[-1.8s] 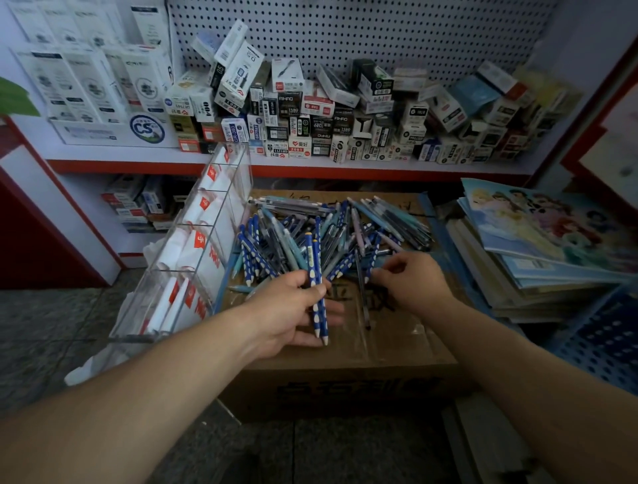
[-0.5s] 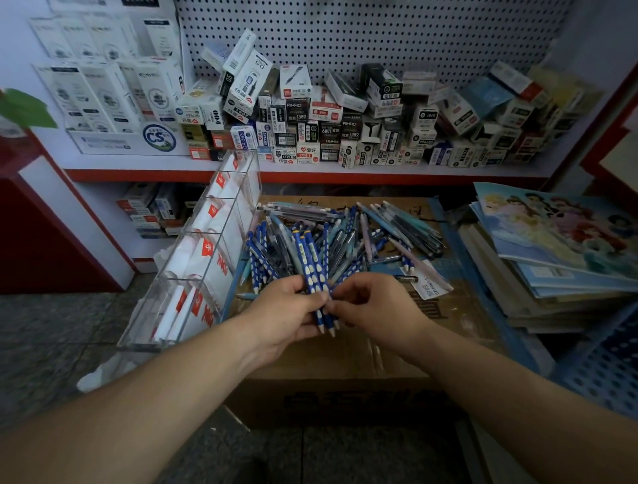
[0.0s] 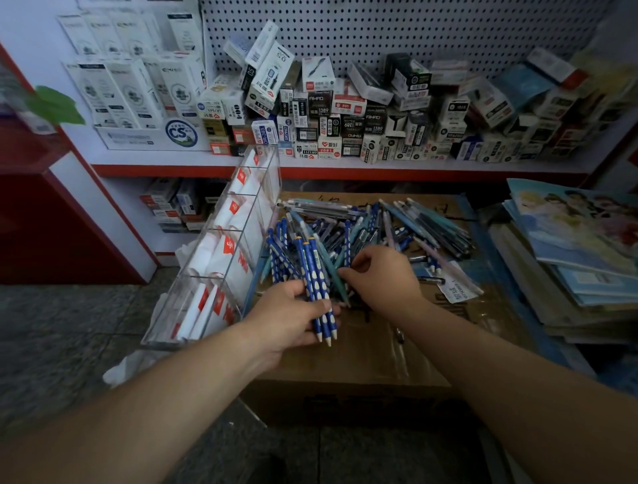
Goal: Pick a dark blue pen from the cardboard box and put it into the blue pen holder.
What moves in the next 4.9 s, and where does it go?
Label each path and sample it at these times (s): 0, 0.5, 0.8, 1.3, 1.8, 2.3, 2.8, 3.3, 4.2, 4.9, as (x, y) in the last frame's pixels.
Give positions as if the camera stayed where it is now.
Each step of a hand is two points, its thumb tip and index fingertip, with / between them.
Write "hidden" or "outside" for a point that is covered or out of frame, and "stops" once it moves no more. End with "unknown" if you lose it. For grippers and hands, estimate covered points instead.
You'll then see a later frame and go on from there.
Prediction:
bunch of dark blue spotted pens: (317, 289) (321, 287) (316, 282) (334, 297) (332, 292) (330, 293) (335, 292) (370, 289) outside outside
dark blue spotted pen: (347, 247) (353, 251) (336, 250) (344, 287) hidden hidden hidden hidden hidden hidden
dark blue spotted pen: hidden hidden hidden hidden (385, 272) (393, 267) (390, 271) (436, 280) hidden outside
left hand: (330, 302)/(331, 287) (332, 302)/(332, 287) (328, 295)/(335, 280) (356, 315)/(355, 307) (349, 308)/(347, 300) (345, 311)/(345, 301) (351, 312)/(351, 302) (389, 307)/(387, 300) outside outside
right hand: (340, 265)/(354, 268) (357, 275)/(362, 268) (344, 285)/(347, 274) (347, 327)/(356, 320) (381, 280)/(379, 263) (382, 291)/(380, 279) (387, 283)/(395, 287) (419, 302)/(422, 311) unknown

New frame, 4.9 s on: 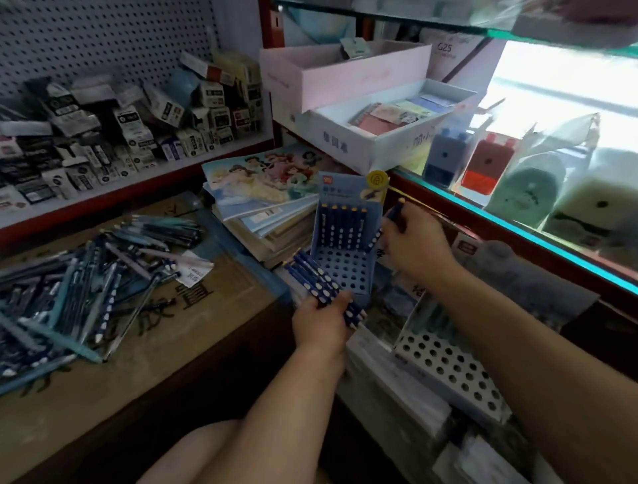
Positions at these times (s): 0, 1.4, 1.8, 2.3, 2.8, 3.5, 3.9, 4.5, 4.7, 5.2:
bunch of dark blue spotted pens: (324, 286) (324, 284) (325, 281) (307, 287) (316, 288) (328, 282) (318, 287) (320, 289) (317, 288) (329, 284)
dark blue spotted pen: (386, 225) (370, 233) hidden hidden hidden hidden hidden hidden hidden hidden
dark blue spotted pen: hidden hidden hidden (336, 219) (324, 225) (321, 229) stops
dark blue spotted pen: hidden hidden hidden hidden hidden (317, 265) (336, 220) (330, 224) stops
left hand: (348, 294)/(345, 291) (348, 289)/(344, 285) (350, 290)/(344, 285) (331, 290)/(327, 287) (337, 291)/(333, 288) (349, 286)/(349, 282) (344, 291)/(339, 284) (347, 296)/(337, 285) (347, 297)/(338, 286) (351, 293)/(351, 284)
right hand: (382, 217)/(379, 217) (366, 219)/(375, 222) (339, 223)/(344, 226) (337, 199)/(340, 198) (324, 209)/(329, 210) (315, 260)/(318, 260) (340, 210)/(341, 214) (329, 212)/(337, 220) (323, 220)/(335, 222) (312, 262)/(316, 261)

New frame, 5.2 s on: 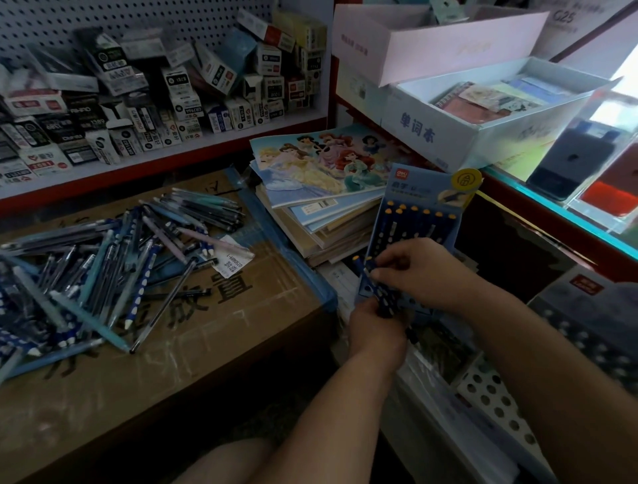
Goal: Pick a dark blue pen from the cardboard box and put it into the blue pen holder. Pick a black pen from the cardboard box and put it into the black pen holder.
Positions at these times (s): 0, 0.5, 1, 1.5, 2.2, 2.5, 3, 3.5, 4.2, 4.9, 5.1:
bunch of dark blue spotted pens: (384, 296) (360, 285) (371, 272) (391, 259) (440, 232) (431, 237) (419, 240) hidden hidden hidden hidden
dark blue spotted pen: (377, 276) (417, 230) (409, 227) (407, 237) (407, 237) (407, 237) (407, 237) (407, 237) hidden hidden hidden
black pen: (162, 305) (162, 305) (162, 305) (162, 305) (162, 305) (162, 305) (162, 305) (162, 305) (162, 305) (176, 307) (164, 310)
left hand: (410, 312)/(411, 300) (396, 303)/(385, 286) (400, 295)/(378, 290) (394, 292)/(387, 286) (404, 302)/(396, 278) (389, 307)/(388, 286) (394, 309)/(391, 285) (389, 299)/(387, 274) (82, 392)/(37, 333) (67, 378)/(48, 348) (66, 363)/(66, 348)
right hand: (370, 270)/(373, 268) (426, 216)/(428, 215) (408, 208)/(419, 209) (405, 231)/(407, 242) (436, 221)/(437, 225) (427, 227)/(434, 235) (406, 232)/(421, 238) (414, 237)/(428, 233) (162, 360)/(160, 306) (164, 320)/(169, 317) (159, 309)/(161, 301)

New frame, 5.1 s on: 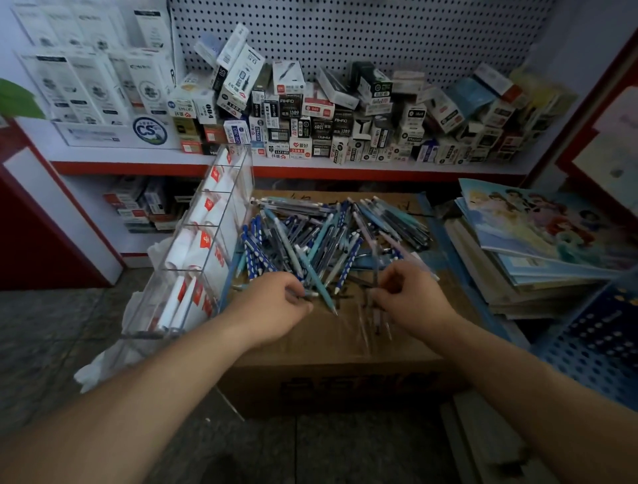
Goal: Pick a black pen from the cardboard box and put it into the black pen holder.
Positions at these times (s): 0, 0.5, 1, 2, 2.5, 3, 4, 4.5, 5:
bunch of black pens: (301, 294) (328, 277) (329, 273) (322, 275) (327, 280) (331, 273) (317, 291) (292, 270) (295, 266)
black pen: hidden (372, 286) (395, 267) hidden hidden hidden hidden hidden hidden
black pen: hidden hidden hidden (378, 271) (377, 288) (395, 260) (325, 279) hidden hidden
left hand: (315, 302)/(309, 290) (328, 306)/(332, 296) (331, 300)/(335, 292) (327, 305)/(331, 291) (327, 308)/(336, 295) (332, 303)/(336, 291) (325, 325)/(325, 304) (298, 302)/(295, 284) (301, 295)/(288, 275)
right hand: (373, 292)/(378, 287) (382, 285)/(388, 281) (421, 247)/(422, 253) (389, 278)/(392, 263) (389, 294)/(390, 289) (416, 238)/(414, 245) (325, 251)/(328, 257) (323, 253)/(340, 257) (322, 250)/(340, 250)

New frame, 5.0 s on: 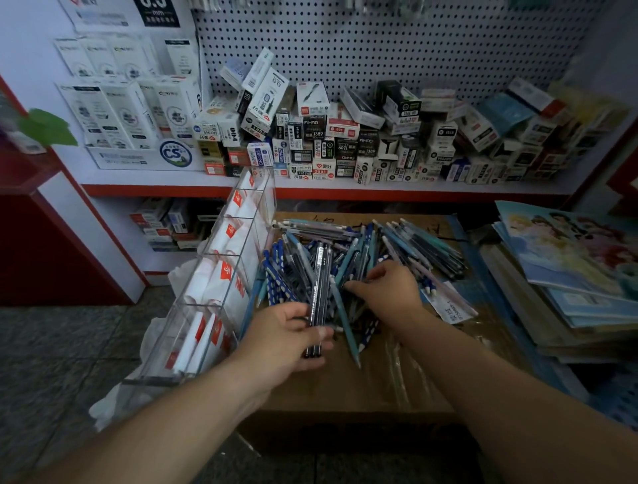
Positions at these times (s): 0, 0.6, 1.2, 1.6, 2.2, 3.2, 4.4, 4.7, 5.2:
bunch of black pens: (319, 298) (330, 301) (316, 295) (315, 294) (408, 290) hidden hidden hidden hidden
black pen: (359, 271) (343, 300) hidden hidden hidden hidden hidden hidden hidden
black pen: hidden hidden (355, 269) (356, 266) (499, 283) hidden hidden hidden hidden
left hand: (326, 332)/(311, 308) (341, 338)/(345, 320) (327, 334)/(325, 314) (322, 332)/(317, 309) (417, 336)/(418, 315) unknown
right hand: (347, 280)/(367, 280) (339, 301)/(345, 302) (346, 281)/(361, 289) (348, 279)/(363, 278) (499, 262)/(500, 280) unknown

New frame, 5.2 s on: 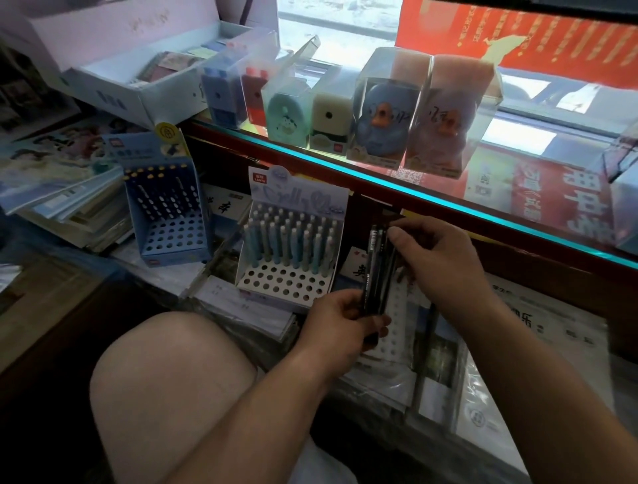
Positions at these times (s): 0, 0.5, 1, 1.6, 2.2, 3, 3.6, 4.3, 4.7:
bunch of black pens: (375, 283) (354, 273) (354, 269) (366, 273) (357, 271) (372, 272) (347, 265) (353, 267) (358, 267)
black pen: (387, 274) (410, 259) (399, 263) hidden hidden hidden hidden hidden hidden
black pen: hidden hidden hidden hidden hidden hidden (394, 252) (384, 261) (377, 267)
left hand: (385, 320)/(386, 302) (365, 306)/(365, 288) (367, 305)/(367, 288) (376, 313)/(378, 295) (371, 308)/(371, 291) (383, 316)/(383, 295) (364, 305)/(355, 285) (364, 305)/(361, 292) (365, 307)/(363, 293)
right hand: (393, 229)/(388, 223) (418, 235)/(419, 222) (398, 248)/(406, 241) (419, 216)/(422, 211) (421, 238)/(428, 231) (404, 232)/(405, 230) (401, 227)/(409, 209) (382, 248)/(389, 228) (382, 253)/(384, 248)

